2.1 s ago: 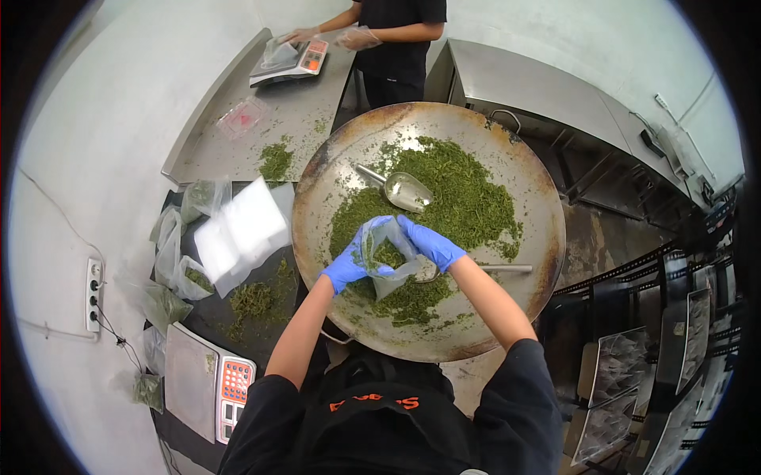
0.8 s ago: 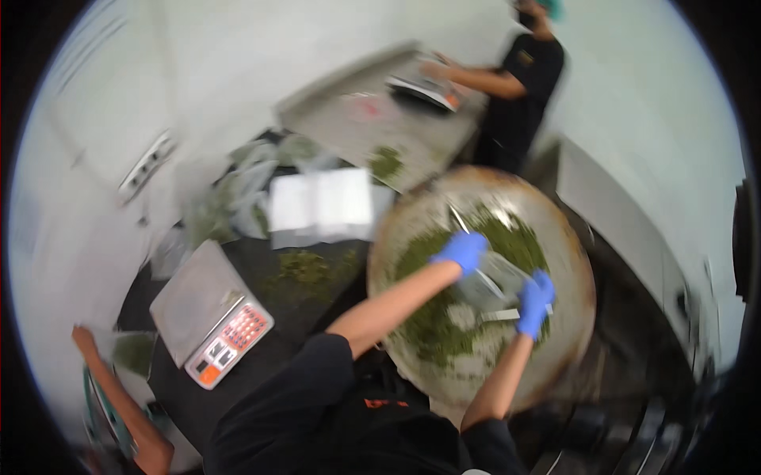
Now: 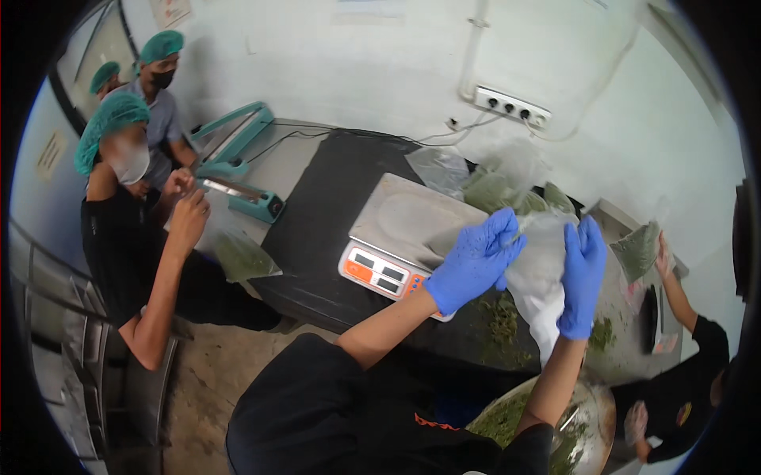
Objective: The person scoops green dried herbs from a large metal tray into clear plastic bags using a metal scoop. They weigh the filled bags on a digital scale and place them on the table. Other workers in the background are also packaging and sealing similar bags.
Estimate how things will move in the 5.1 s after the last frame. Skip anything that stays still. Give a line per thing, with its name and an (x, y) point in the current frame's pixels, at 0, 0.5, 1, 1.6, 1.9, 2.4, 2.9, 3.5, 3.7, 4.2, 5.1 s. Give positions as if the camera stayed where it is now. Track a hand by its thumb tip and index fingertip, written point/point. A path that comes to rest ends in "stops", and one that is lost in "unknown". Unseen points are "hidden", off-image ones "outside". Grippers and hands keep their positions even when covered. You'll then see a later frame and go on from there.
clear plastic bag for herbs: (523, 247) (420, 216) (421, 219) (427, 227) stops
left hand: (524, 239)/(509, 240) (473, 296)/(461, 275) (434, 308)/(428, 302) (401, 194)/(403, 186) (387, 189)/(391, 181) (326, 201)/(334, 187) (331, 201)/(340, 187) (433, 398)/(430, 401) (424, 408)/(421, 407) (420, 411)/(419, 405) (407, 416)/(414, 403)
right hand: (567, 229)/(577, 219) (503, 239)/(512, 246) (492, 256)/(487, 249) (428, 242)/(425, 217) (443, 237)/(438, 225) (474, 259)/(475, 244) (502, 277)/(506, 261) outside/(505, 474) (521, 442)/(526, 440) (530, 429)/(534, 426) (515, 448)/(517, 447)

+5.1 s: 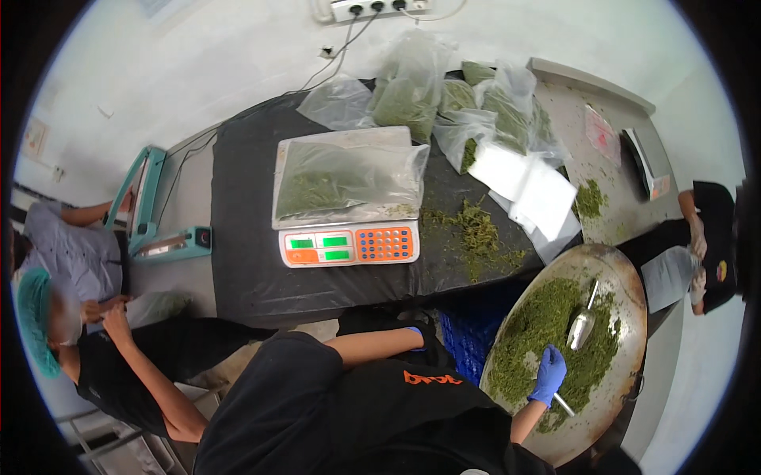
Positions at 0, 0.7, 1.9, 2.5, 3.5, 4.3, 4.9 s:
black scissors: hidden hidden (537, 372) (603, 426) hidden hidden hidden
left hand: (430, 360)/(432, 342) (408, 379)/(413, 367) (567, 346)/(552, 357) (635, 410)/(612, 416) (615, 436)/(633, 432) (277, 328)/(288, 332) (265, 296)/(276, 299)
right hand: (548, 351)/(550, 347) (542, 370)/(544, 367) (525, 390)/(526, 388) (522, 397)/(524, 396) (531, 394)/(533, 390) (373, 182)/(370, 174) (531, 245)/(532, 235)

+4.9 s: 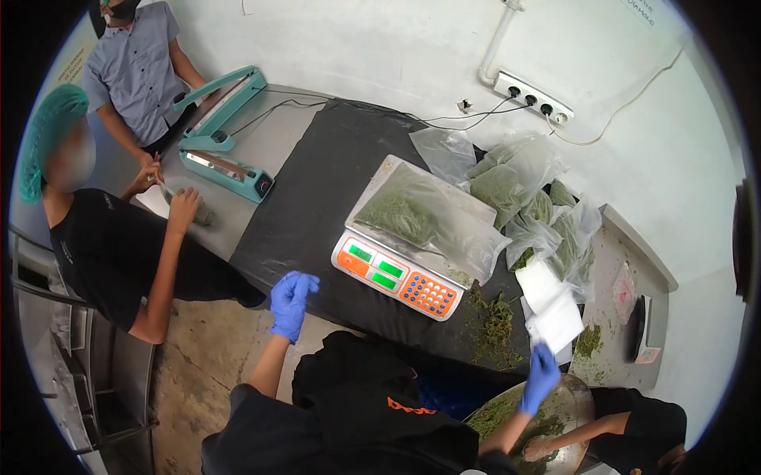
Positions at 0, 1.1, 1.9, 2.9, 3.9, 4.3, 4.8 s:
clear plastic bag for herbs: (428, 221) (377, 115) (417, 127) (417, 127) hidden hidden hidden
clear plastic bag for herbs: hidden hidden (549, 309) (512, 429) (489, 440) (472, 448) (528, 386)
left hand: (306, 278)/(313, 288) (390, 55)/(380, 50) (541, 301)/(540, 299) (514, 407)/(528, 396) (510, 423)/(508, 426) (496, 424)/(480, 438) (506, 437)/(507, 434)
right hand: (536, 353)/(541, 346) outside outside (520, 418)/(524, 427) (474, 458)/(475, 451) (493, 468)/(483, 457) (517, 446)/(517, 432)

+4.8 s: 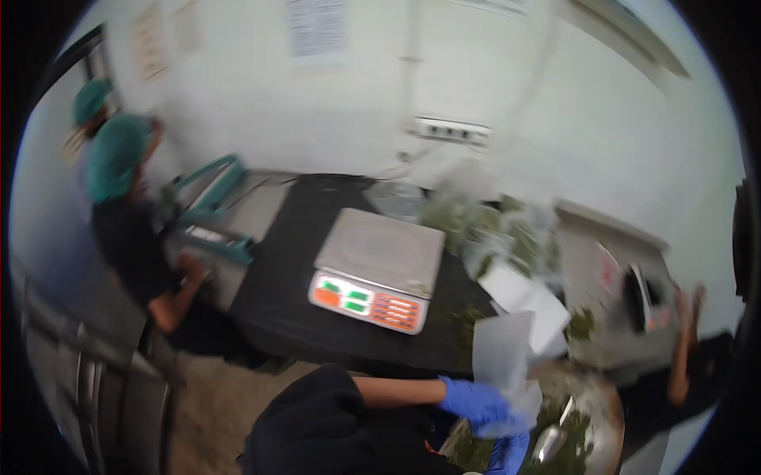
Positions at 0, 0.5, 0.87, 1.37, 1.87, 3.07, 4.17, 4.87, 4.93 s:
clear plastic bag for herbs: (505, 366) (488, 383) (497, 433) (517, 408) (472, 371) (483, 359) (537, 450) (540, 451) (542, 446)
left hand: (498, 421)/(502, 420) (479, 434)/(481, 434) (467, 447)/(467, 450) (517, 381)/(527, 389) (461, 374)/(474, 363) (482, 360)/(490, 313) (536, 465)/(570, 442) (536, 454)/(568, 440) (544, 446)/(571, 432)
right hand: (514, 428)/(511, 416) (507, 390)/(503, 381) (484, 425)/(501, 411) outside outside (502, 464)/(491, 471) outside outside outside

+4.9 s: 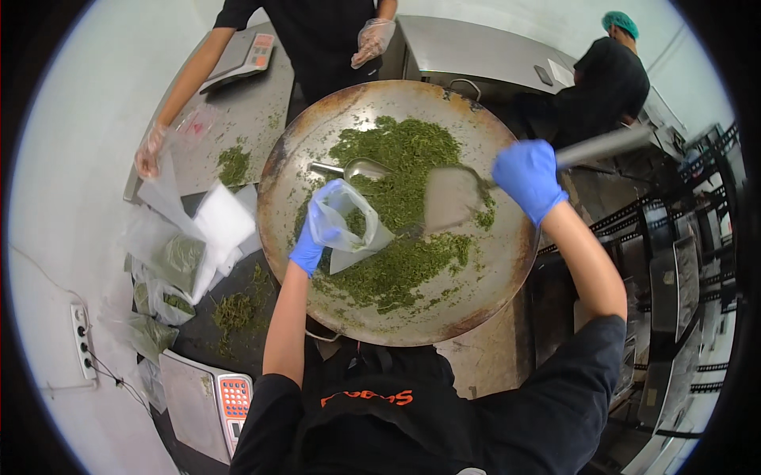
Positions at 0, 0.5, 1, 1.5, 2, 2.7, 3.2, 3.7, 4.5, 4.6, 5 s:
clear plastic bag for herbs: (348, 226) (263, 240) (303, 233) (354, 228) (356, 233) (285, 238) (297, 238) (308, 237) (348, 231) (341, 235) (328, 238)
long-handled metal spatula: (521, 173) (429, 261) (450, 198) (449, 193) (463, 140) (393, 262) (449, 209) (468, 211) (384, 185) (383, 166) (470, 209)
left hand: (346, 228)/(336, 183) (271, 245)/(239, 195) (313, 239)/(286, 188) (371, 218)/(338, 168) (356, 240)/(331, 187) (277, 238)/(252, 197) (303, 245)/(273, 194) (314, 247)/(282, 189) (366, 236)/(320, 178) (363, 241)/(318, 182) (344, 254)/(299, 199)
right hand: (507, 175)/(509, 178) (411, 250)/(418, 256) (437, 190)/(448, 200) (428, 193)/(434, 197) (444, 145)/(448, 148) (383, 247)/(388, 256) (438, 200)/(449, 210) (459, 199)/(469, 210) (380, 187)/(385, 188) (380, 164)/(383, 164) (458, 208)/(463, 210)

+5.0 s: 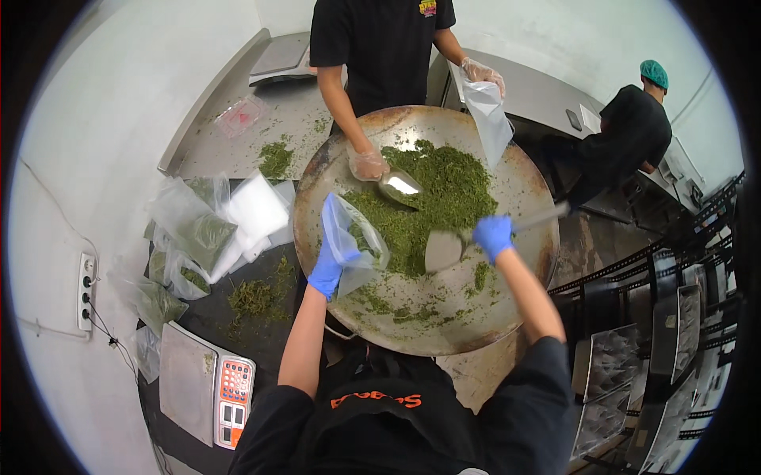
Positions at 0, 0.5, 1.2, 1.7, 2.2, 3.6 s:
clear plastic bag for herbs: (356, 242) (358, 246) (384, 248) (193, 316) (181, 379) (181, 379)
long-handled metal spatula: (490, 234) (426, 259) stops
left hand: (372, 258)/(336, 200) (369, 274)/(351, 204) (351, 235)/(346, 233) (144, 351)/(143, 339) (214, 365)/(201, 374) (301, 380)/(307, 383)
right hand: (479, 232)/(483, 235) (390, 229)/(384, 240) (412, 211)/(410, 205) (161, 296)/(173, 290) (207, 306)/(207, 298) (420, 247)/(421, 236)

